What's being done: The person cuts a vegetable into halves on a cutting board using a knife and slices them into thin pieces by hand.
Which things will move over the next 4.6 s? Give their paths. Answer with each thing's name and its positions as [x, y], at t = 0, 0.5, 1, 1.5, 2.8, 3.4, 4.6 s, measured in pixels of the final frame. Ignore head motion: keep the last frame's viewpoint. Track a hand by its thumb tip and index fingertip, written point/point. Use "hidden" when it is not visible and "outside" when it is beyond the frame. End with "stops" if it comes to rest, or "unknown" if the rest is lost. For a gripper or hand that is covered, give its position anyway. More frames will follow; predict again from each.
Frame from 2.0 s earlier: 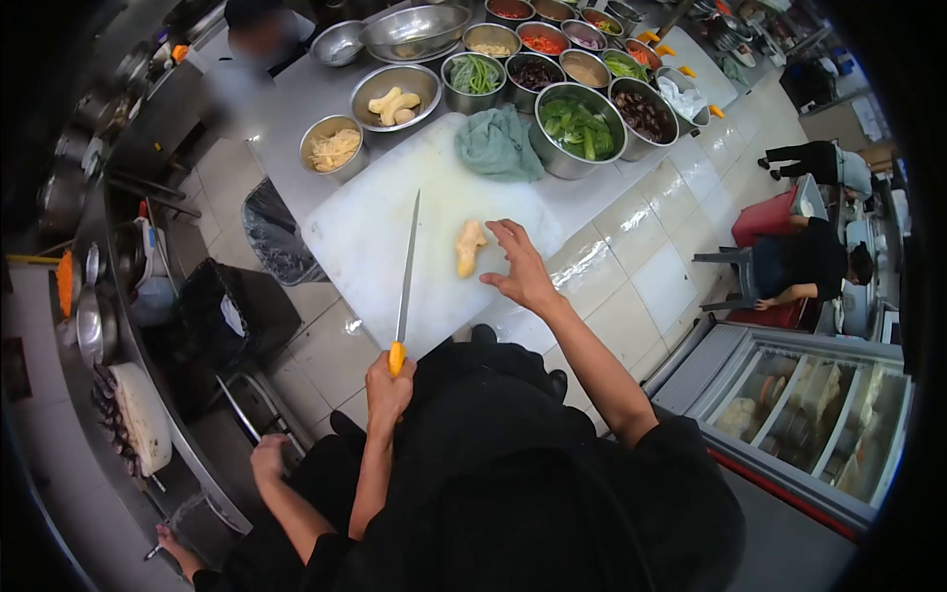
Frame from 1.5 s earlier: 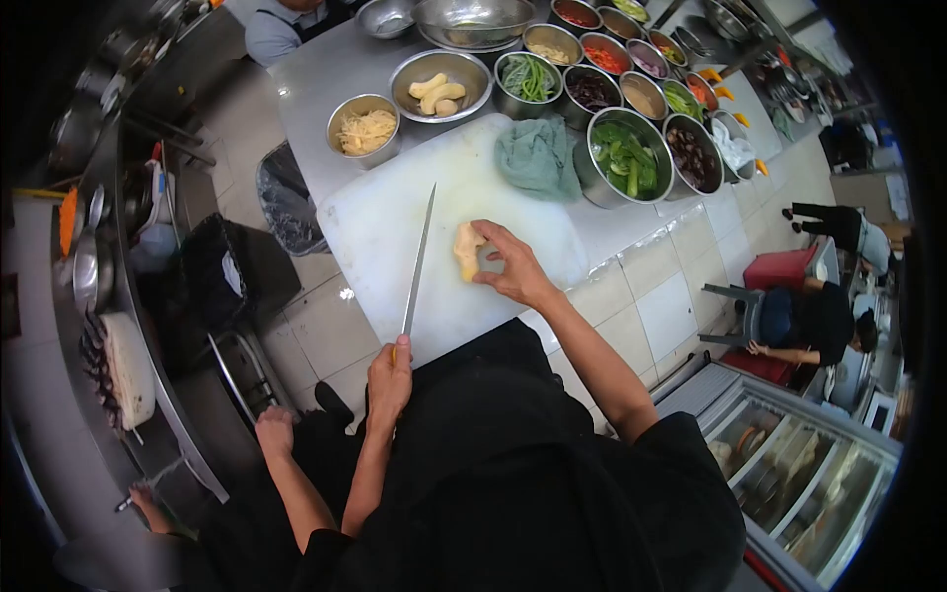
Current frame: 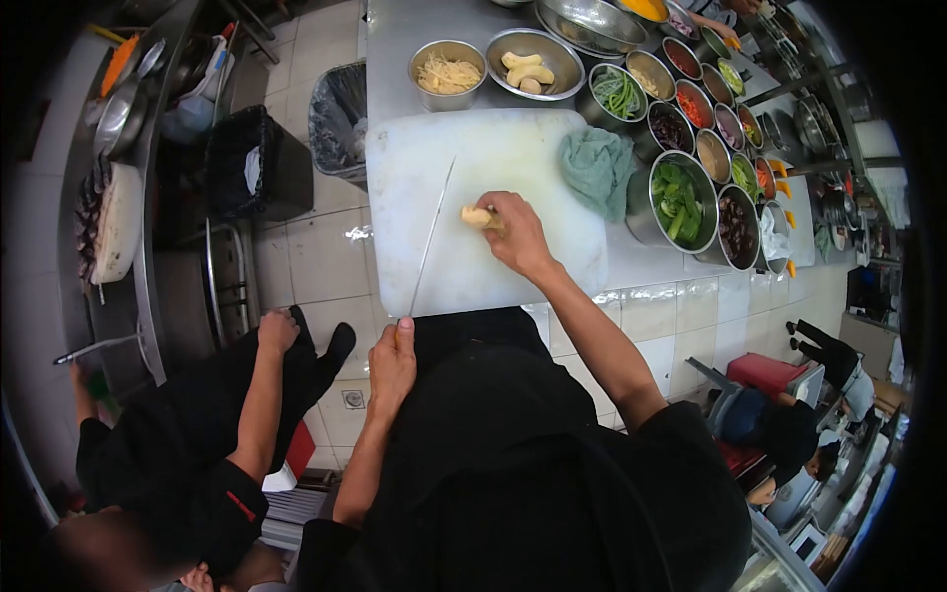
yellow-handled knife: [423, 266] [425, 274] [432, 280] [423, 276] [423, 272] [431, 260] [462, 291]
peeled ginger piece: [482, 218] [494, 211] [495, 214] [490, 216] [497, 215] [491, 218] [510, 240]
left hand: [404, 317]/[406, 343] [403, 323]/[402, 349] [408, 327]/[402, 353] [411, 330]/[389, 348] [403, 323]/[396, 350] [413, 305]/[407, 335] [431, 331]/[415, 360]
right hand: [490, 233]/[483, 208] [521, 238]/[530, 211] [506, 229]/[519, 202] [497, 225]/[502, 205] [576, 234]/[577, 228] [494, 223]/[497, 195] [511, 248]/[519, 225]

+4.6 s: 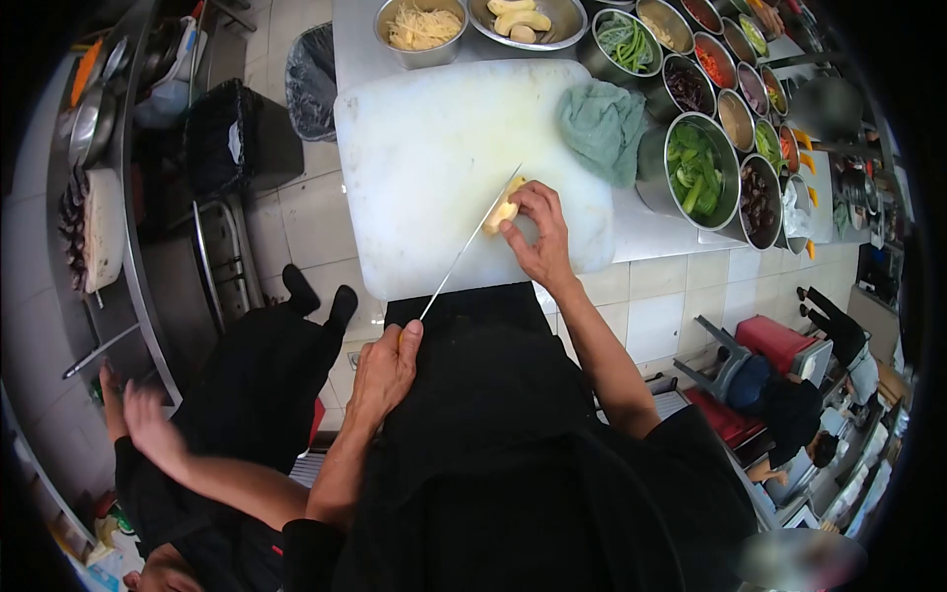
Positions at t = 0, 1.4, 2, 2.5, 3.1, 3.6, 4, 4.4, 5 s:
yellow-handled knife: [448, 274] [461, 244] [461, 258] [447, 278] [465, 247] [464, 254] [447, 285] [462, 246] [459, 249]
peeled ginger piece: [503, 210] [502, 206] [503, 208] [503, 209] [502, 207] [503, 208] [504, 209] [504, 207] [527, 196]
left hand: [416, 322]/[402, 350] [434, 278]/[418, 307] [430, 304]/[413, 332] [423, 318]/[405, 344] [437, 288]/[426, 316] [436, 299]/[419, 328] [421, 327]/[404, 355] [434, 283]/[420, 312] [425, 274]/[424, 319]
right hand: [503, 222]/[512, 196] [505, 226]/[508, 198] [504, 224]/[509, 198] [504, 225]/[508, 198] [504, 223]/[509, 199] [505, 224]/[510, 198] [505, 224]/[509, 199] [502, 225]/[510, 197] [528, 226]/[531, 180]

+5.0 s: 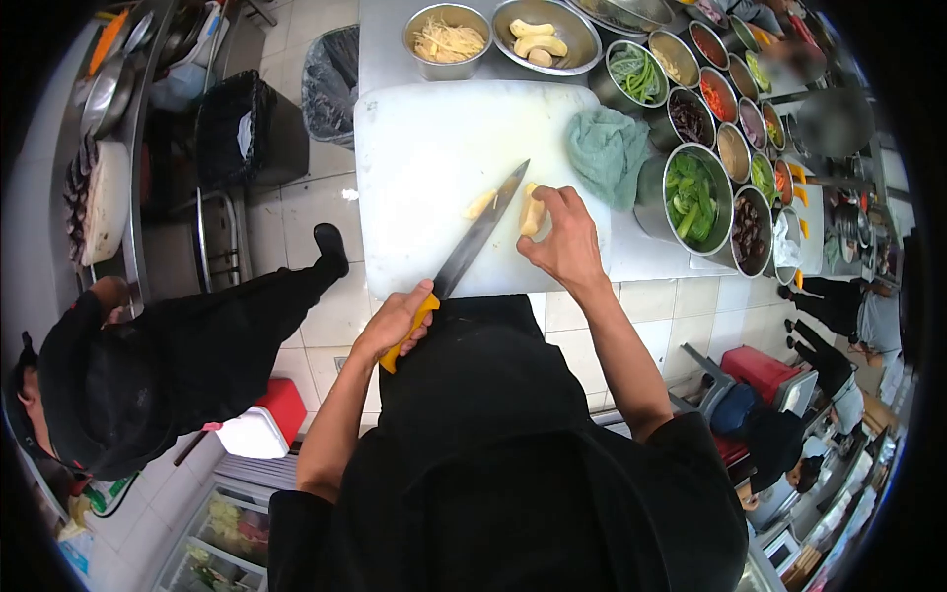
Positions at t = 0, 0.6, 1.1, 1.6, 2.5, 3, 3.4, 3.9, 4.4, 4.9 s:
yellow-handled knife: [462, 258] [454, 269] [447, 271] [421, 312] [406, 181] [420, 156] [420, 156] [420, 156] [420, 156] [426, 146]
peeled ginger piece: [531, 212] [546, 211] [560, 201] stops
trash bin with clear liner: [331, 89] [331, 89] [331, 89] [331, 89] [331, 89] [331, 89] [348, 82] [354, 150] [350, 183] [344, 178]
thin ginger slices: [479, 204] [479, 204] [486, 209] [484, 214] [450, 180] stops
left hand: [428, 278]/[423, 322] [422, 288]/[416, 331] [438, 298]/[409, 312] [398, 353]/[375, 365] [402, 214]/[375, 219] [343, 137]/[345, 151] [360, 132]/[365, 141] [362, 216]/[368, 223] [353, 251]/[361, 262] [382, 223]/[375, 193]
right hand: [531, 239]/[537, 196] [545, 224]/[537, 195] [503, 208]/[487, 194] [496, 212]/[482, 202] [439, 215]/[446, 203] [423, 236]/[443, 210] [425, 246]/[453, 219] [426, 243]/[452, 216] [427, 233]/[443, 207] [573, 214]/[585, 187]

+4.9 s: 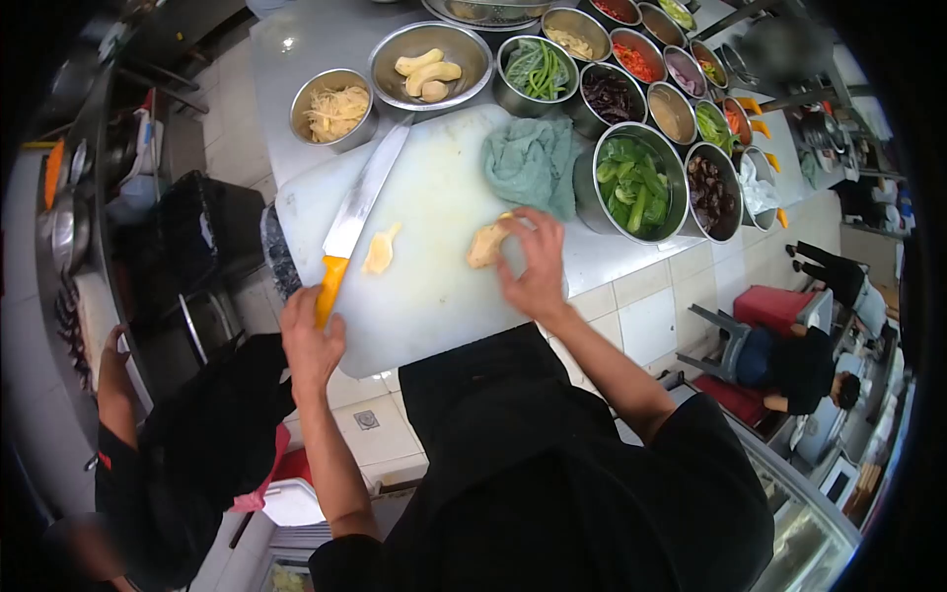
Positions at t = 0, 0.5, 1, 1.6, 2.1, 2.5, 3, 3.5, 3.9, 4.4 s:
yellow-handled knife: [348, 225] [337, 237] [378, 352] [400, 349] [403, 354] [399, 368] [404, 330] [401, 360] [403, 318] [402, 368]
peeled ginger piece: [490, 241] [490, 241] [441, 258] [426, 258] stops
left hand: [330, 313]/[314, 287] [324, 302]/[312, 289] [376, 402]/[390, 420] [386, 399]/[392, 418] [391, 399]/[396, 422] [390, 413]/[391, 435] [392, 375]/[397, 401] [389, 402]/[393, 428] [393, 363]/[396, 390] [392, 409]/[394, 433]
right hand: [505, 251]/[506, 221] [565, 279]/[564, 264] [450, 278]/[444, 250] [428, 273]/[420, 255] stops

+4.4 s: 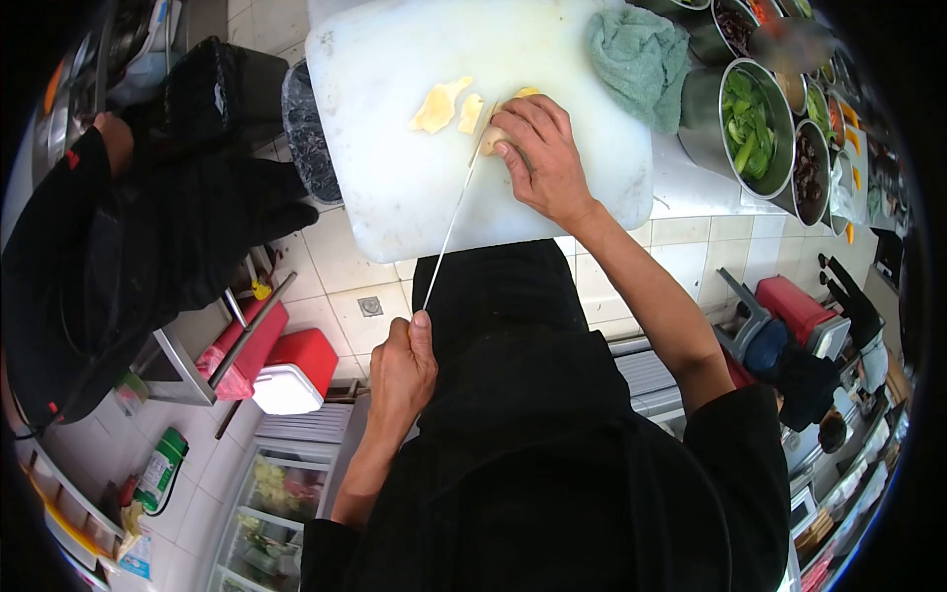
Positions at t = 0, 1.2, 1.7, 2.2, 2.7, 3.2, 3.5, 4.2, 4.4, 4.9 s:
yellow-handled knife: [442, 258] [459, 200] [465, 196] [460, 202] [465, 196] [459, 209] [459, 196] [456, 223] [460, 195] [465, 203]
left hand: [422, 308]/[417, 338] [441, 254]/[432, 284] [443, 253]/[438, 286] [441, 260]/[432, 290] [443, 251]/[438, 287] [440, 266]/[431, 294] [440, 253]/[435, 289] [436, 282]/[428, 310] [438, 249]/[431, 282] [443, 263]/[435, 296]

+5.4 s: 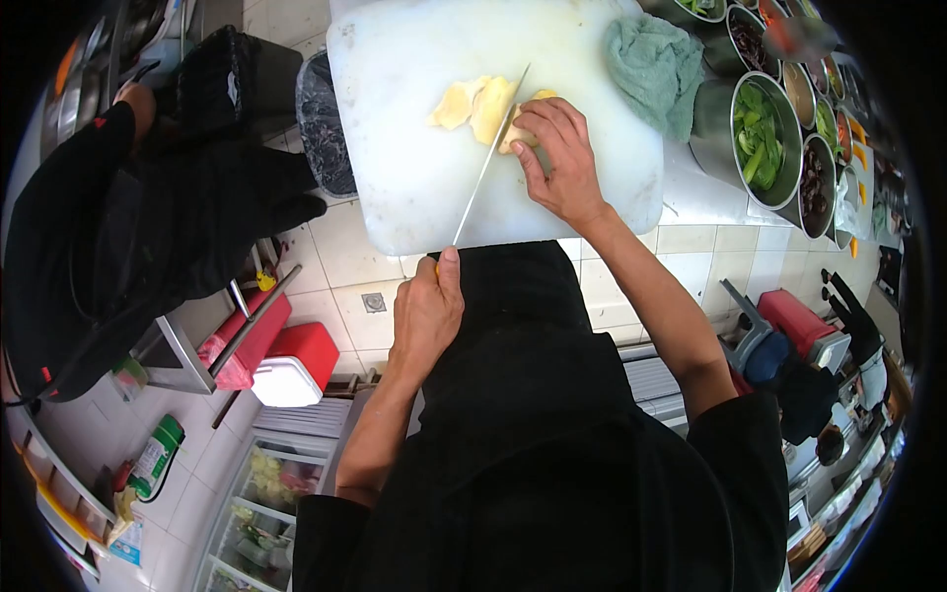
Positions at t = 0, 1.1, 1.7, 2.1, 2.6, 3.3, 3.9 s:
yellow-handled knife: [473, 195] [471, 210] [476, 192] [442, 228] [441, 251] [405, 257] [422, 252]
left hand: [450, 250]/[441, 283] [450, 260]/[438, 292] [444, 246]/[443, 270] [408, 285]/[417, 312] [409, 310]/[412, 337] [383, 329]/[400, 352] [395, 311]/[413, 338]
right hand: [519, 144]/[519, 122] [518, 143]/[519, 122] [543, 96]/[540, 79] [521, 95]/[514, 80] [520, 93]/[518, 84] [506, 111]/[500, 95] [502, 113]/[489, 85]

